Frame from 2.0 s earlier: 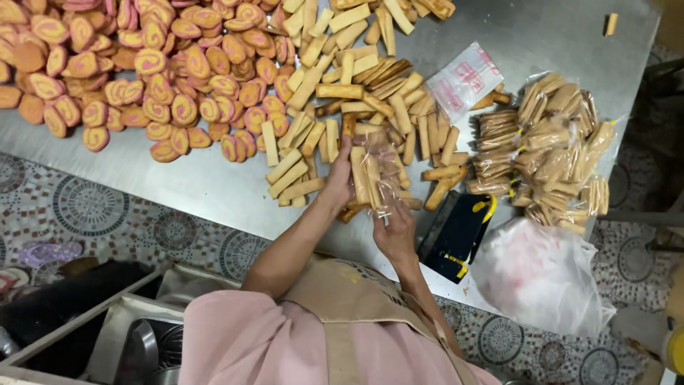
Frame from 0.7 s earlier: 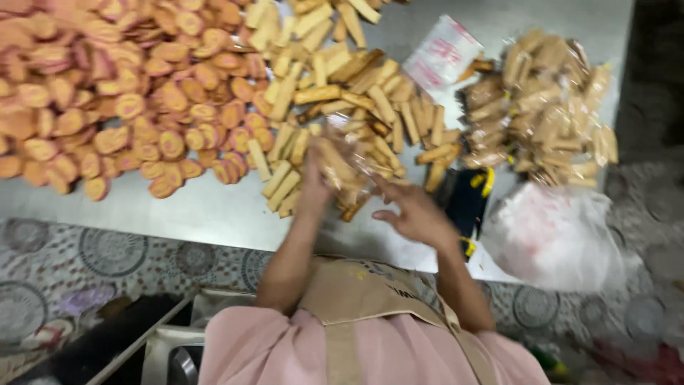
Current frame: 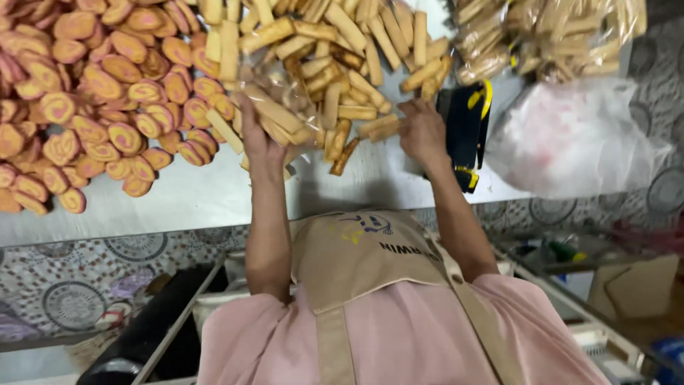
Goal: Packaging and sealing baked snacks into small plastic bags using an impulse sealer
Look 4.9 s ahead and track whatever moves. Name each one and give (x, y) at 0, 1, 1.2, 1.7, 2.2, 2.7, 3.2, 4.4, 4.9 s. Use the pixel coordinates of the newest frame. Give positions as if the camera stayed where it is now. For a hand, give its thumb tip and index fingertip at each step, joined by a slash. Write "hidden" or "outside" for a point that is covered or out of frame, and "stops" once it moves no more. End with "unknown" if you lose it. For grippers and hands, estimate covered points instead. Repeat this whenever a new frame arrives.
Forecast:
clear bag filled with biscuit sticks: (278, 109) (312, 76) (316, 124) (309, 128) (247, 150) (234, 153) (303, 150) (314, 124) (274, 131)
single biscuit stick: (378, 125) (383, 129) (363, 148) (341, 166) (268, 186) (249, 184) (313, 172) hidden hidden
left hand: (240, 94)/(258, 79) (278, 47)/(297, 41) (289, 100)/(299, 94) (288, 103)/(297, 96) (218, 123)/(236, 114) (200, 126)/(216, 116) (280, 116)/(292, 106) (289, 107)/(303, 93) (249, 119)/(262, 108)
right hand: (403, 122)/(398, 101) (384, 147)/(393, 136) (369, 164)/(372, 152) (349, 182)/(348, 174) (278, 202)/(279, 191) (253, 205)/(259, 181) (325, 191)/(322, 173) (417, 103)/(425, 81) unknown

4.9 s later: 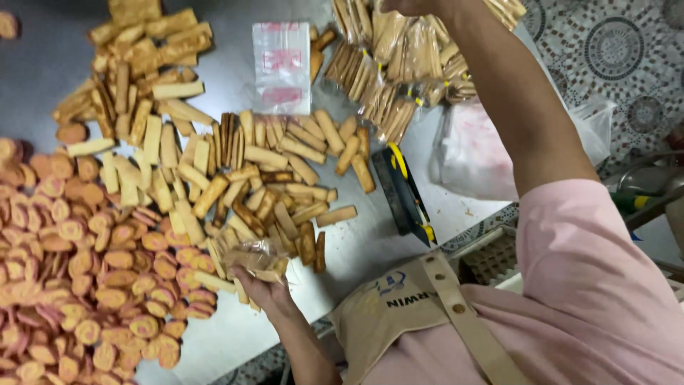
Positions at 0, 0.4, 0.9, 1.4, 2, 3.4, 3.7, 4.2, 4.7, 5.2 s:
clear bag filled with biscuit sticks: (258, 260) (263, 210) (301, 204) (256, 307) (247, 311) (245, 323) (243, 316) (236, 301) (256, 297) (275, 345)
left hand: (233, 263)/(241, 246) (235, 208)/(253, 189) (266, 200)/(281, 178) (243, 287)/(252, 267) (234, 305)/(237, 285) (224, 316)/(234, 297) (220, 308)/(229, 287) (213, 283)/(223, 261) (239, 284)/(238, 264) (301, 319)/(295, 325)

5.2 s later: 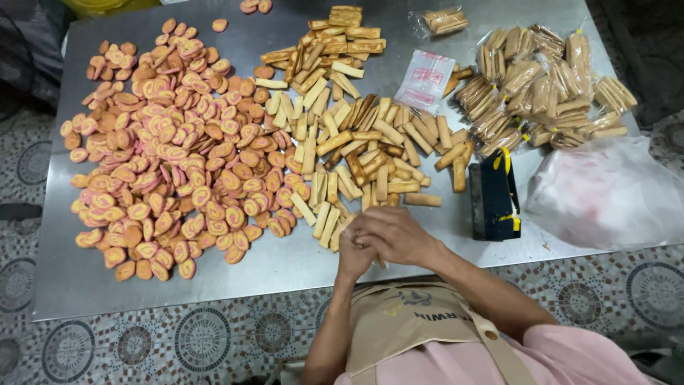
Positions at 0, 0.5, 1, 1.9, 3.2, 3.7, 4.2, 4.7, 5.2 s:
clear bag filled with biscuit sticks: (364, 242) (339, 244) (356, 234) (362, 255) (332, 283) (373, 272) (370, 269) (369, 282) (473, 271)
left hand: (385, 241)/(379, 243) (354, 246)/(347, 228) (344, 223)/(349, 229) (383, 262)/(387, 261) (322, 253)/(329, 258) (383, 252)/(394, 252) (378, 287)/(384, 269) (378, 275)/(409, 238) (480, 294)/(476, 278)
right hand: (358, 241)/(355, 226) (344, 240)/(343, 240) (355, 231)/(361, 217) (351, 253)/(363, 249) unknown

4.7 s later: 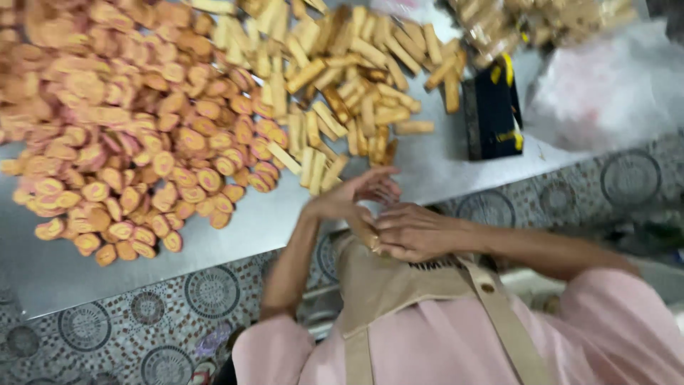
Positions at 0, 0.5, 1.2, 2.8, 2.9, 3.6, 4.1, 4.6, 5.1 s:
clear bag filled with biscuit sticks: (367, 230) (470, 197) (454, 166) hidden hidden hidden hidden hidden hidden
pack of plastic bags with red print: (398, 5) (398, 5) (398, 5) (398, 5) (398, 5) outside outside outside outside
left hand: (376, 222)/(402, 176) (478, 219)/(472, 204) (492, 162)/(495, 154) (412, 36)/(414, 27) (396, 22)/outside (398, 2)/(395, 7) (403, 0)/(402, 6) (403, 12)/(400, 10) (415, 51)/(404, 37)
right hand: (380, 251)/(388, 247) (477, 196)/(487, 208) (513, 151)/(521, 167) unknown

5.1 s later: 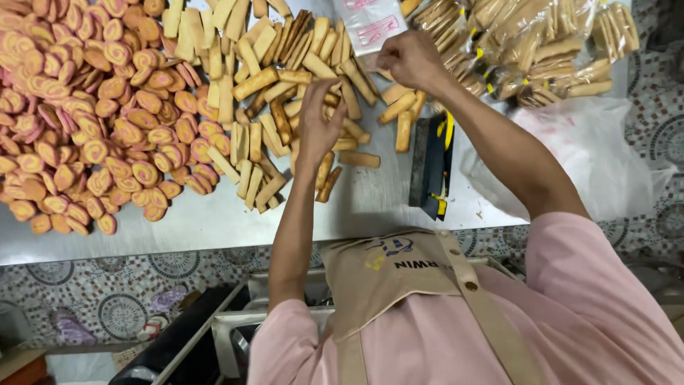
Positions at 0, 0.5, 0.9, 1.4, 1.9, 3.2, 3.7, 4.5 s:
small clear plastic bag: (388, 75) (364, 158) (288, 200) (255, 205) (335, 196) (324, 180) (319, 190) (312, 182)
left hand: (346, 100)/(340, 81) (355, 139)/(352, 121) (288, 214)/(283, 206) (243, 201)/(237, 197) (285, 203)/(281, 184) (304, 191)/(300, 186) (296, 194)/(292, 191) (282, 195)/(281, 196)
right hand: (384, 55)/(380, 63) (367, 126)/(365, 130) (284, 204)/(290, 209) (264, 209)/(273, 212) (294, 211)/(297, 210) (349, 144)/(358, 137) (353, 159)/(356, 146) (567, 198)/(608, 147)

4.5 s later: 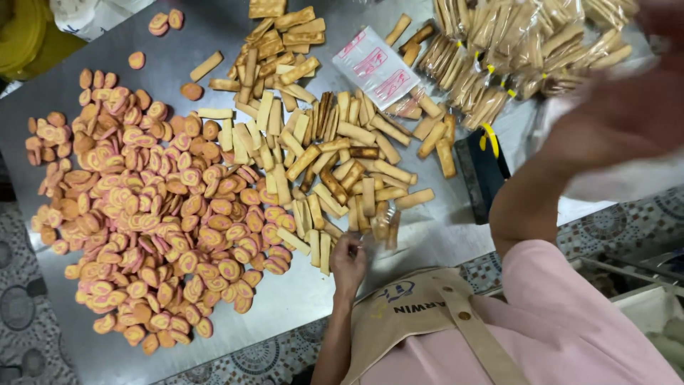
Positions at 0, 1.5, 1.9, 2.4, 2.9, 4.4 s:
small clear plastic bag: (383, 225) (381, 259) (369, 259) (362, 253) (352, 217) (336, 248)
small bunch of biscuit sticks: hidden hidden hidden hidden (396, 208) (343, 250)
left hand: (359, 245)/(360, 247) (347, 264)/(348, 263) (341, 260)/(343, 264) (336, 259)/(336, 260) (329, 215)/(328, 214) (330, 275)/(326, 277)
right hand: (656, 148)/(673, 86) (416, 174)/(415, 171) (400, 136)/(406, 133) (397, 143)/(404, 130) (403, 226)/(411, 202) (353, 263)/(360, 263)

